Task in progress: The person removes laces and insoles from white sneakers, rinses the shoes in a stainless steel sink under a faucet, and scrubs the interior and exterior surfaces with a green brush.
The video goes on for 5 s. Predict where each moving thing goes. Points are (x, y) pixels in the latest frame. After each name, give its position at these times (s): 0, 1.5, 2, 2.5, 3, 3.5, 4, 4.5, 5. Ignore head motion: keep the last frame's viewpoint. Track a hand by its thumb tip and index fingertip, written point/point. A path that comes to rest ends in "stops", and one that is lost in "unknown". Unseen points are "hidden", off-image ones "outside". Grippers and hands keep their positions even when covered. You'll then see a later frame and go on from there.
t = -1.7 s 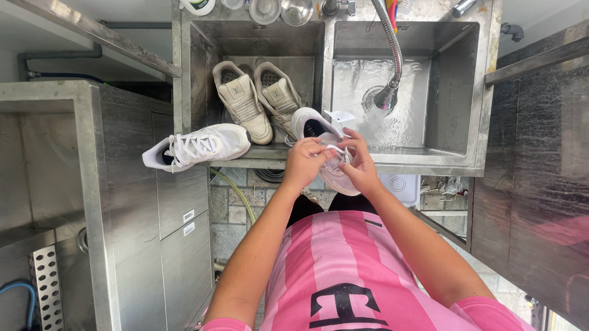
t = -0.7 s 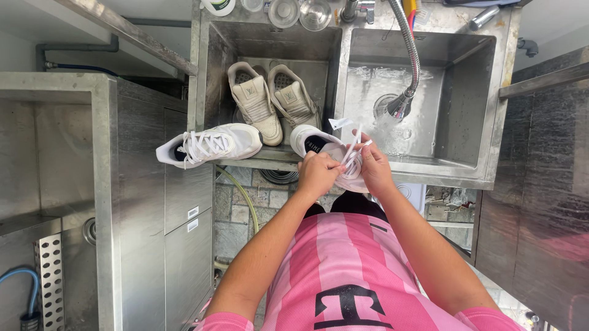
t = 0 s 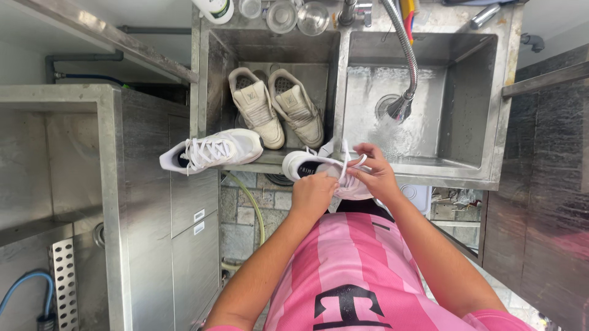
white sneaker with paper tag: (328, 175) (323, 156) (324, 153) (325, 153) (325, 154) (335, 158) stops
white shoelace: (346, 167) (340, 152) (340, 157) (338, 162) (340, 157) (356, 155) (353, 162) (339, 174) (336, 175)
left hand: (339, 187)/(336, 186) (334, 193)/(318, 174) (328, 179)/(309, 161) (327, 190)/(319, 192) (325, 164)/(323, 154) (324, 175)/(326, 165) (322, 176)/(321, 169) (325, 180)/(324, 172) (328, 175)/(328, 172)
right hand: (349, 173)/(348, 164) (351, 156)/(347, 160) (358, 154)/(354, 158) (362, 150)/(356, 153) (361, 146)/(356, 151) (410, 128)/(403, 131) (388, 147)/(383, 143) (357, 177)/(351, 167) (346, 178)/(338, 173)

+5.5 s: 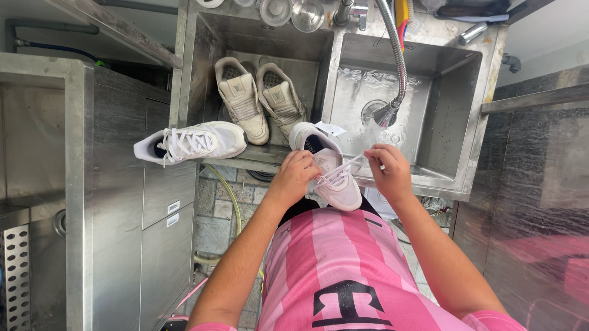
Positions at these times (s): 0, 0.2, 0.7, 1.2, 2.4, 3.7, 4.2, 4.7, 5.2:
white sneaker with paper tag: (327, 166) (328, 166) (329, 168) (328, 169) (327, 171) (325, 169) (320, 167) (320, 162) (317, 153)
white shoelace: (339, 171) (339, 173) (342, 174) (334, 179) (331, 184) (349, 165) (333, 136) (322, 140) (331, 146)
left hand: (313, 176)/(318, 175) (318, 176)/(319, 173) (323, 193)/(318, 175) (320, 197)/(318, 177) (318, 190)/(320, 179) (340, 188)/(333, 175) (335, 190)/(324, 183) (331, 178)/(324, 179) (333, 177)/(330, 166)
right hand: (369, 156)/(369, 152) (369, 167)/(362, 159) (365, 158)/(365, 155) (346, 177)/(343, 165) (333, 181)/(331, 174) (377, 156)/(378, 154) (317, 105)/(315, 91) (343, 179)/(345, 163) (330, 176)/(332, 147)

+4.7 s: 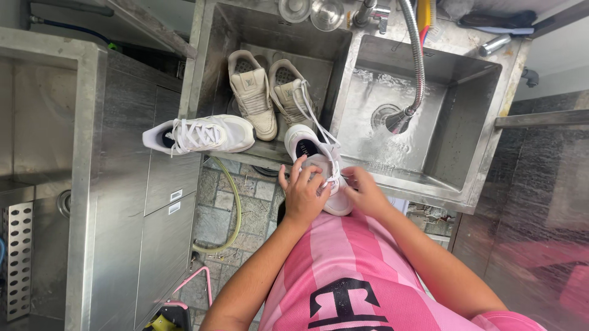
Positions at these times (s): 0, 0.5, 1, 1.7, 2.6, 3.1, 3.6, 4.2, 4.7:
white sneaker with paper tag: (320, 168) (318, 159) (302, 169) (303, 165) (299, 167) (301, 168) (305, 167) (310, 171) (302, 168)
white shoelace: (324, 147) (332, 154) (317, 161) (319, 170) (321, 174) (359, 210) (343, 175) (395, 202) (330, 166)
left hand: (330, 186)/(323, 186) (332, 186)/(330, 174) (324, 196)/(322, 196) (318, 180)/(313, 170) (369, 219)/(365, 225) (450, 304)/(446, 294) (298, 186)/(295, 172) (299, 182)/(295, 175) (320, 178)/(311, 172)
right hand: (342, 187)/(345, 170) (329, 183)/(333, 154) (331, 183)/(323, 159) (331, 181)/(330, 161) (320, 187)/(317, 159) (323, 193)/(331, 164) (345, 184)/(340, 188) (456, 195)/(435, 209) (329, 174)/(333, 162)

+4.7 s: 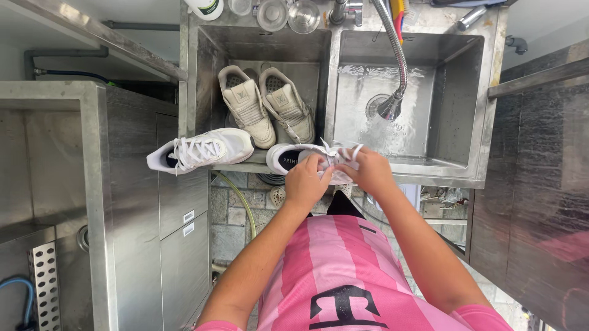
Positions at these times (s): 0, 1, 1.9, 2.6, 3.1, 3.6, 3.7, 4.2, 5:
white sneaker with paper tag: (311, 163) (310, 163) (312, 168) (311, 164) (314, 167) (315, 168) (319, 171) (317, 172) (262, 198)
white shoelace: (339, 156) (330, 149) (329, 153) (339, 148) (342, 165) (347, 172) (362, 181) (373, 135) (295, 83)
left hand: (331, 170)/(321, 165) (321, 157)/(316, 157) (327, 166)/(319, 158) (329, 158)/(317, 159) (325, 166)/(319, 160) (322, 179)/(315, 167) (323, 180)/(318, 170) (314, 184)/(319, 182) (252, 221)/(257, 215)
right hand: (338, 165)/(341, 152) (337, 150)/(334, 147) (337, 155)/(338, 150) (339, 154)/(336, 150) (353, 162)/(350, 158) (370, 208)/(370, 206) (391, 207)/(383, 207) (379, 145)/(370, 133) (268, 186)/(257, 173)

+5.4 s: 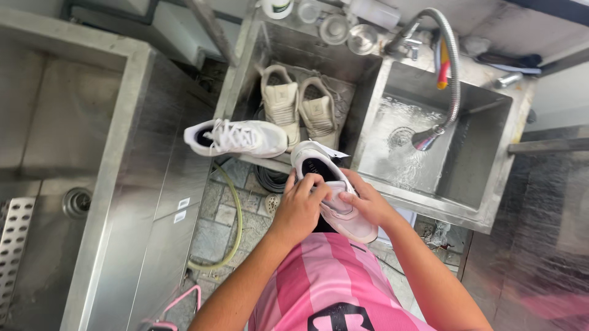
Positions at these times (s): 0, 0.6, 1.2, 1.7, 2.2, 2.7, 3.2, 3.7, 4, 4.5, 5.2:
white sneaker with paper tag: (333, 191) (357, 192) (358, 191) (358, 193) (360, 190) (361, 193) (359, 192) (354, 189) (311, 178) (217, 127) (215, 130)
white sneaker: (237, 139) (237, 139) (237, 139) (237, 139) (237, 139) (237, 139) (237, 139) (239, 138) (187, 177) (131, 228) (263, 195)
black insole: (316, 170) (316, 170) (351, 190) (349, 190) (351, 187) (350, 181) (349, 88) (343, 98) stops
left hand: (320, 204)/(325, 199) (362, 226)/(367, 223) (348, 202)/(358, 183) (352, 206)/(354, 194) (359, 204)/(361, 199) (354, 171)/(364, 164) (350, 102)/(347, 82) (244, 152)/(222, 143) (188, 191)/(173, 192) (138, 245)/(119, 244) (256, 211)/(247, 203)
right hand: (341, 198)/(337, 174) (372, 194)/(361, 176) (371, 187)/(363, 180) (372, 187)/(363, 182) (375, 186)/(367, 182) (374, 190)/(369, 185) (373, 191)/(367, 177) (369, 184)/(365, 181) (327, 168)/(327, 173) (235, 121)/(232, 121) (277, 193)/(280, 178)

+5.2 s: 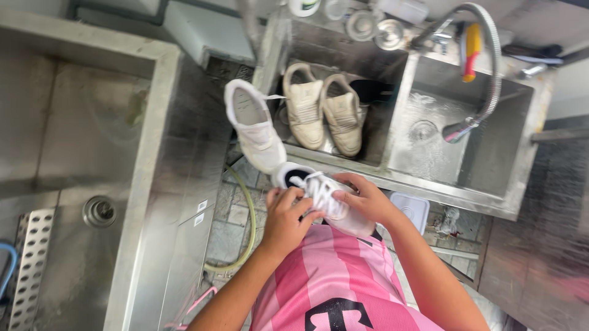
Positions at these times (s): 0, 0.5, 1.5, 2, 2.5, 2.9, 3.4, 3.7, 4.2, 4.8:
white sneaker: (324, 198) (402, 183) (415, 184) (430, 186) (430, 187) (449, 194) (449, 194) (422, 185) stops
left hand: (321, 214)/(310, 207) (400, 193)/(398, 185) (405, 191)/(405, 179) (412, 196)/(412, 180) (405, 186)/(400, 186) (419, 194)/(420, 188) (406, 188)/(405, 188) (377, 172)/(381, 173) (368, 160)/(357, 151) (394, 190)/(396, 185)
right hand: (336, 195)/(334, 179) (413, 186)/(414, 170) (419, 207)/(423, 166) (422, 209)/(434, 169) outside outside (432, 210)/(473, 166) (410, 202)/(430, 170) stops

